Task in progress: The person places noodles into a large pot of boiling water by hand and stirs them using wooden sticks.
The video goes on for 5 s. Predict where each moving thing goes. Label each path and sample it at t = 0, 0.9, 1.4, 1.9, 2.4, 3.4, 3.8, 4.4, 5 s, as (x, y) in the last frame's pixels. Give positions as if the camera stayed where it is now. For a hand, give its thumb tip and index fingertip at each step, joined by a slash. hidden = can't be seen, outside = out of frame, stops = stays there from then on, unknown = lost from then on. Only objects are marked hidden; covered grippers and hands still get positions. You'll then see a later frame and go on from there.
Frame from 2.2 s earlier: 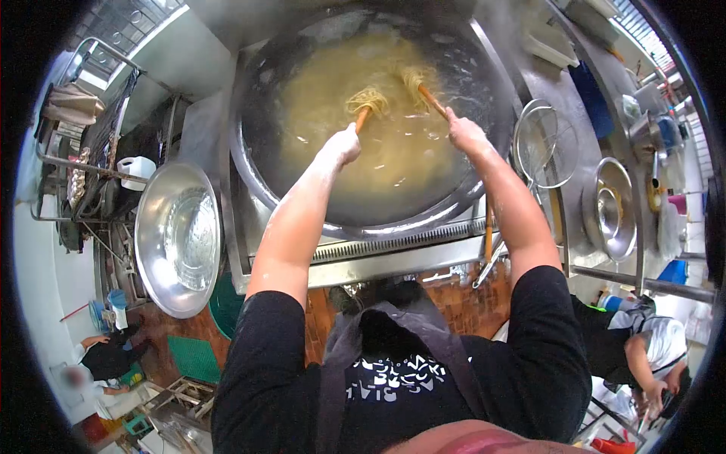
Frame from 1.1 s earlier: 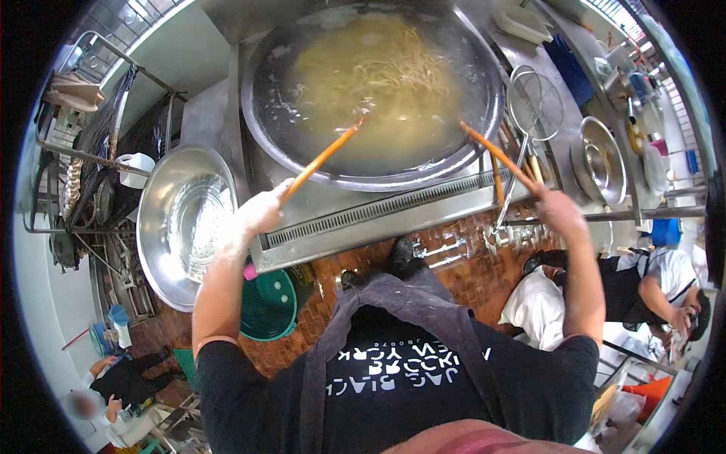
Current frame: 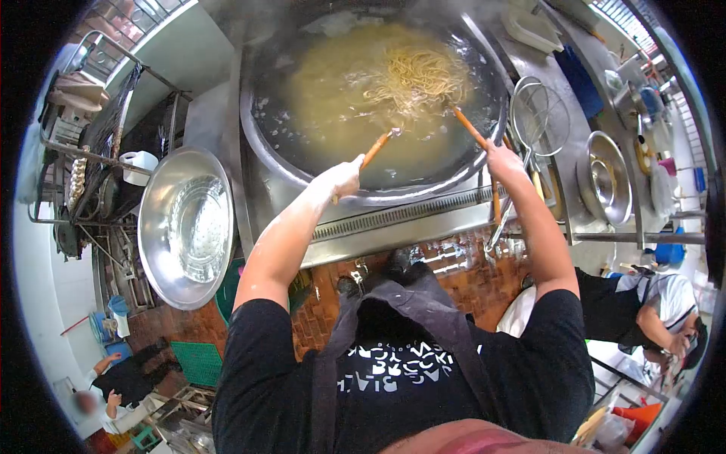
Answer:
long wooden stick: (373, 152) (292, 234) (267, 205) (367, 141) (390, 95) (307, 208) (279, 216) (354, 119) (296, 199)
long wooden stick: (473, 132) (438, 143) (447, 127) (475, 127) (439, 73) (506, 166) (444, 178) (423, 122) (403, 168)
yellow noodles: (420, 77) (393, 135) (362, 124) (404, 89) (416, 76) (388, 127) (400, 101) (398, 99) (388, 104)
left hand: (354, 180)/(362, 156) (245, 317)/(250, 280) (241, 304)/(236, 267) (344, 170)/(350, 153) (384, 114)/(384, 106) (255, 273)/(262, 237) (260, 243)/(270, 216) (349, 133)/(345, 140) (267, 240)/(276, 211)
right hand: (490, 149)/(494, 150) (471, 190)/(469, 180) (518, 200)/(513, 178) (495, 150)/(496, 153) (451, 80)/(456, 92) (565, 248)/(567, 230) (486, 218)/(486, 216) (433, 130)/(436, 132) (431, 195)/(430, 188)

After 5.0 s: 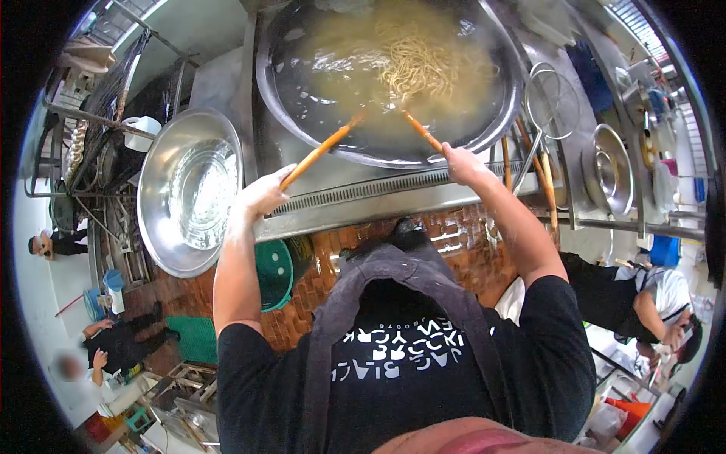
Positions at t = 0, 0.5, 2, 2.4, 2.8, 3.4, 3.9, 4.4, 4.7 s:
long wooden stick: (316, 154) (271, 143) (401, 136) (358, 169) (263, 172) (335, 105) (339, 88) (258, 156) (262, 154)
long wooden stick: (424, 133) (495, 150) (508, 127) (498, 163) (505, 167) (415, 109) (425, 79) (403, 130) (414, 147)
yellow noodles: (417, 68) (404, 84) (439, 61) (431, 102) (396, 112) (415, 86) (389, 58) (368, 76) (357, 82)
left hand: (284, 195)/(295, 166) (221, 228)/(224, 187) (368, 164)/(386, 139) (316, 213)/(332, 179) (205, 250)/(209, 213) (323, 127)/(322, 120) (324, 112)/(325, 105) (227, 246)/(220, 208) (241, 217)/(237, 185)
right hand: (451, 160)/(450, 154) (568, 227)/(558, 196) (528, 145)/(532, 157) (526, 201)/(525, 199) (558, 262)/(559, 240) (424, 122)/(426, 122) (440, 97)/(436, 92) (428, 156)/(426, 151) (455, 189)/(446, 172)

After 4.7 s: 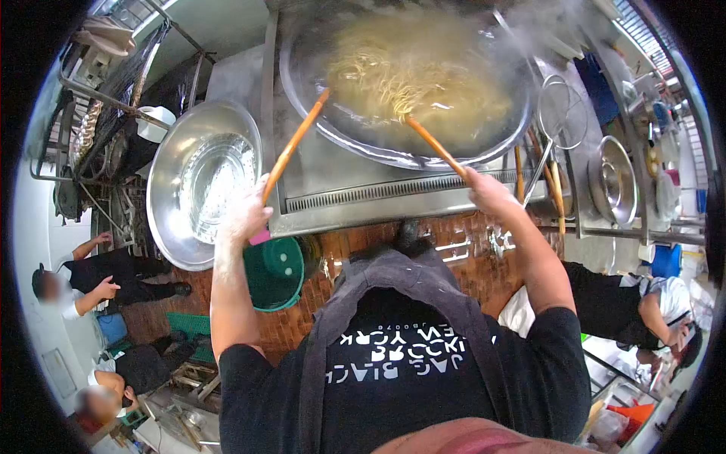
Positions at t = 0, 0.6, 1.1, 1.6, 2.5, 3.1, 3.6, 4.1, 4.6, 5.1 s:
long wooden stick: (293, 144) (368, 115) (293, 167) (288, 151) (267, 152) (345, 147) (260, 152) (316, 111) (365, 78) (386, 56)
long wooden stick: (438, 149) (508, 128) (449, 118) (434, 135) (400, 129) (500, 133) (420, 137) (504, 117) (535, 112) (462, 58)
yellow noodles: (391, 82) (396, 82) (375, 75) (382, 77) (359, 95) (388, 96) (358, 93) (375, 73) (401, 60) (391, 45)
left hand: (267, 205)/(264, 173) (356, 146)/(362, 129) (254, 255)/(254, 218) (260, 218)/(257, 184) (249, 255)/(237, 219) (320, 199)/(323, 165) (240, 246)/(230, 208) (288, 155)/(295, 128) (348, 97)/(350, 83) (377, 68)/(375, 60)
right hand: (476, 190)/(468, 173) (570, 220)/(565, 187) (490, 176)/(481, 153) (506, 192)/(491, 165) (425, 163)/(419, 142) (565, 220)/(561, 188) (442, 180)/(441, 162) (571, 194)/(565, 166) (566, 150)/(566, 143) (482, 78)/(480, 77)

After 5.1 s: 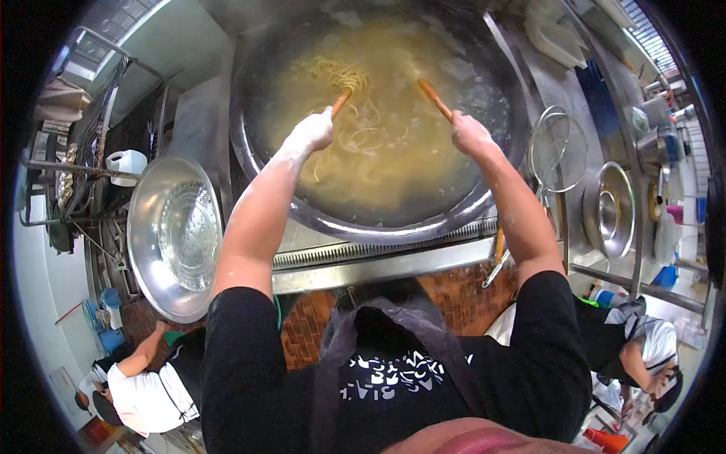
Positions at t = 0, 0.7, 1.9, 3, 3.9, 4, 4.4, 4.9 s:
long wooden stick: (339, 104) (293, 204) (382, 199) (285, 316) (391, 335) (373, 351) (300, 353) (242, 306)
long wooden stick: (436, 100) (558, 226) (521, 181) (431, 238) (508, 233) (479, 222) (469, 247) (302, 267)
yellow noodles: (344, 91) (369, 85) (419, 103) (380, 130) (375, 140) (371, 142) (371, 146) (382, 145)
left hand: (328, 124)/(327, 110) (226, 285)/(238, 247) (360, 247)/(371, 213) (287, 397)/(272, 376) (372, 413)/(366, 387) (361, 424)/(352, 401) (326, 423)/(304, 403) (271, 375)/(253, 359)
right hand: (460, 127)/(458, 123) (599, 312)/(601, 282) (557, 263)/(558, 247) (476, 320)/(474, 303) (540, 312)/(540, 300) (515, 297)/(513, 288) (541, 339)/(535, 327) (359, 384)/(360, 364)

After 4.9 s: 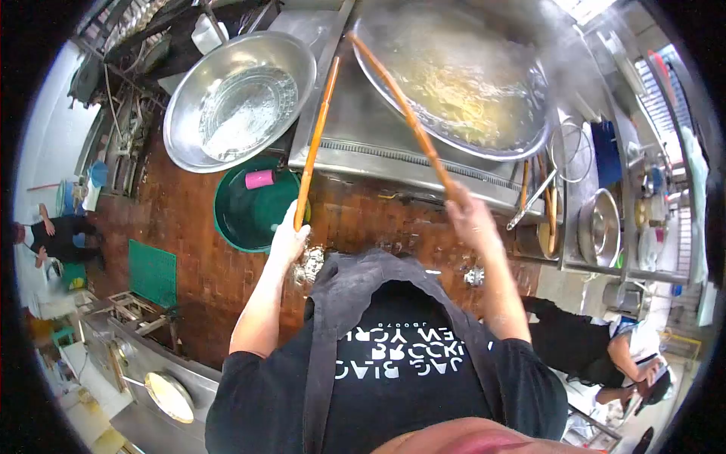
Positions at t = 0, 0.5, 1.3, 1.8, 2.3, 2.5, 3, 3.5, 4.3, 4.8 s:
long wooden stick: (316, 141) (332, 140) stops
long wooden stick: (408, 115) (341, 141) stops
shorter wooden stick: (524, 186) (524, 186) (524, 186) (524, 186) (522, 174) (503, 174) (496, 178) (472, 194) (334, 312) (416, 450)
shorter wooden stick: (548, 202) (548, 202) (548, 202) (548, 202) (548, 202) (548, 202) (546, 209) (582, 251) (346, 291) (412, 445)
left hand: (307, 228)/(295, 201) (316, 200)/(300, 186) (352, 219)/(320, 207) (363, 223)/(333, 211) (452, 185)/(437, 174) (492, 192)/(473, 184) (470, 202)/(463, 194) (429, 219)/(418, 213) (372, 363)/(355, 359) (423, 417)/(425, 421)
right hand: (450, 206)/(454, 186) (351, 177)/(350, 165) (477, 174)/(465, 163) (483, 175)/(476, 165) (508, 194)/(514, 193) (506, 199)/(511, 194) (541, 244)/(544, 241) (600, 301)/(598, 297) (412, 290)/(390, 282) (369, 353)/(347, 352)

